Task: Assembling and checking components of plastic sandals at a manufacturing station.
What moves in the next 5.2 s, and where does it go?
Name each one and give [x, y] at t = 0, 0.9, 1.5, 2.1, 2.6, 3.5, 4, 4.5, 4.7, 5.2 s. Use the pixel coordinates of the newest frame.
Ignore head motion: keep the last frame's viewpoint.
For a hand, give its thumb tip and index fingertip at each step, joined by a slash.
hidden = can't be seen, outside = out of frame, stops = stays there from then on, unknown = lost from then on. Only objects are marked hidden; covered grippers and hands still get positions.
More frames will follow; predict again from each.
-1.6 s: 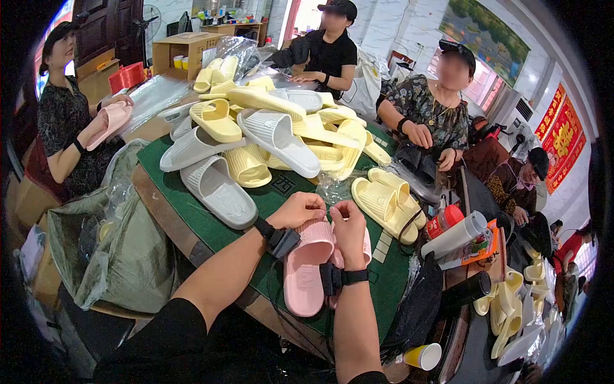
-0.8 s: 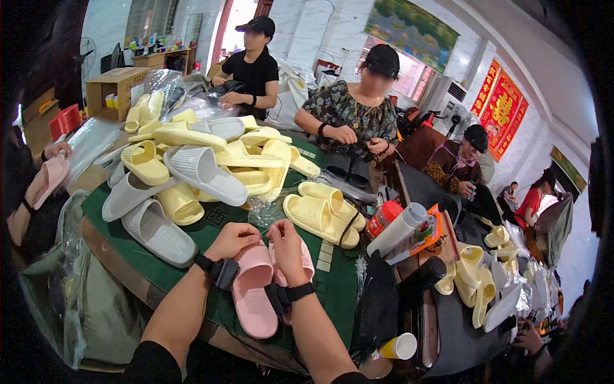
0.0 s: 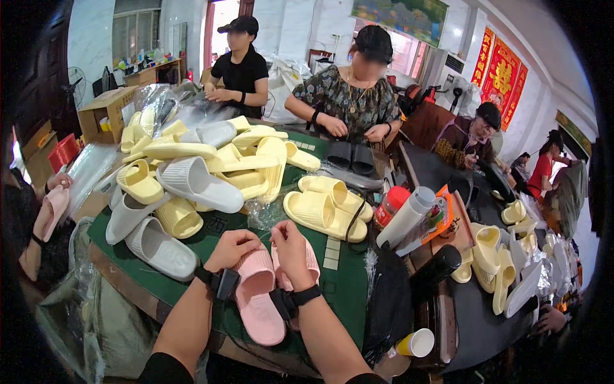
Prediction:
pair of pink sandals: [269, 288] [269, 288] [269, 288] [269, 288] [266, 274] [162, 170] stops
white ribbed sandal: [524, 289] [524, 289] [524, 289] [524, 289] [524, 289] [524, 289] [524, 289] [524, 289] [524, 289] [513, 277]
left hand: [256, 244]/[257, 243] [255, 245]/[256, 243] [245, 221]/[248, 224] [249, 199]/[250, 185] [273, 239]/[276, 231] unknown
right hand: [272, 230]/[274, 230] [266, 233]/[269, 233] [272, 225]/[276, 217] [334, 196]/[309, 204] [401, 343]/[376, 353] unknown

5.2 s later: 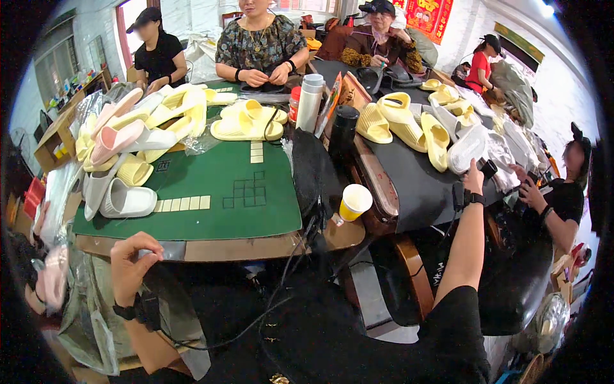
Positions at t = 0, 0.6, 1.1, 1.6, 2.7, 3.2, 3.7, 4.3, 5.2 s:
white ribbed sandal: hidden hidden [473, 104] [339, 87] [159, 238] [197, 219] [189, 205] [189, 205] [195, 209]
white ribbed sandal: [468, 149] [491, 134] [502, 64] [427, 17] [212, 216] [241, 214] [229, 207] [208, 202] [221, 205]
left hand: [156, 257]/[157, 250] [174, 251]/[174, 246] [177, 250]/[180, 245] [171, 263]/[175, 257] [156, 243]/[132, 233] [188, 229]/[165, 206] [203, 253]/[201, 235] [200, 248]/[199, 238] [199, 233]/[199, 225]
right hand: [477, 158]/[470, 168] [489, 146]/[484, 143] [508, 99]/[513, 86] [479, 78]/[477, 62] [241, 200]/[238, 191] [268, 219]/[267, 201] [256, 260]/[251, 255] [218, 264]/[214, 256] [240, 251]/[236, 247]

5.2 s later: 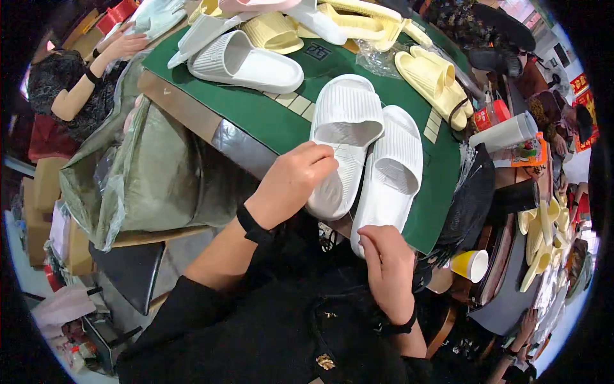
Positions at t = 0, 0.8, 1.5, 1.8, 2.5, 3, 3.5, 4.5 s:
white ribbed sandal: [343, 144] [337, 144] [340, 167] stops
white ribbed sandal: [390, 177] [389, 166] [396, 157] [394, 167] stops
thin clear plastic fastener: [341, 216] [359, 149] [370, 102] [371, 104] [373, 105] [374, 103] [373, 104] [386, 107]
left hand: [324, 174]/[333, 165] [347, 97]/[352, 76] [351, 91]/[345, 84] [338, 102]/[330, 93] [329, 109]/[314, 97] [324, 103]/[312, 88] [335, 90]/[327, 86] [373, 103]/[372, 100]
right hand: [366, 240]/[366, 232] [381, 193]/[383, 191] [385, 182]/[384, 176] [387, 185]/[384, 178] [384, 178]/[385, 175] stops

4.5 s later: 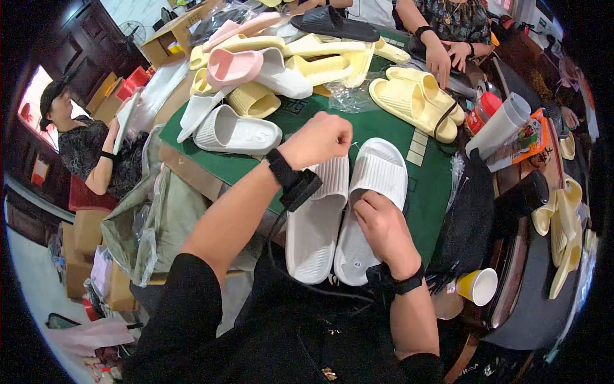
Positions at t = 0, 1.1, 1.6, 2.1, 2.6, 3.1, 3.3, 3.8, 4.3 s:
thin clear plastic fastener: [355, 146] [363, 136] [351, 128] [351, 124] [351, 124] [353, 120] [353, 125] [351, 128] [347, 124]
left hand: [344, 145]/[343, 142] [354, 132]/[355, 132] [339, 124]/[340, 122] [341, 131]/[340, 123] [343, 133]/[342, 127] [344, 132]/[348, 128] [344, 131]/[347, 131] [346, 131]/[349, 134] [342, 126]/[345, 129]
right hand: [362, 215]/[361, 210] [372, 192]/[371, 177] [361, 140]/[363, 137] [365, 123]/[364, 126] [363, 123]/[362, 123] [364, 111]/[364, 110] [362, 114]/[359, 111] [356, 122]/[353, 119] [358, 118]/[354, 114]

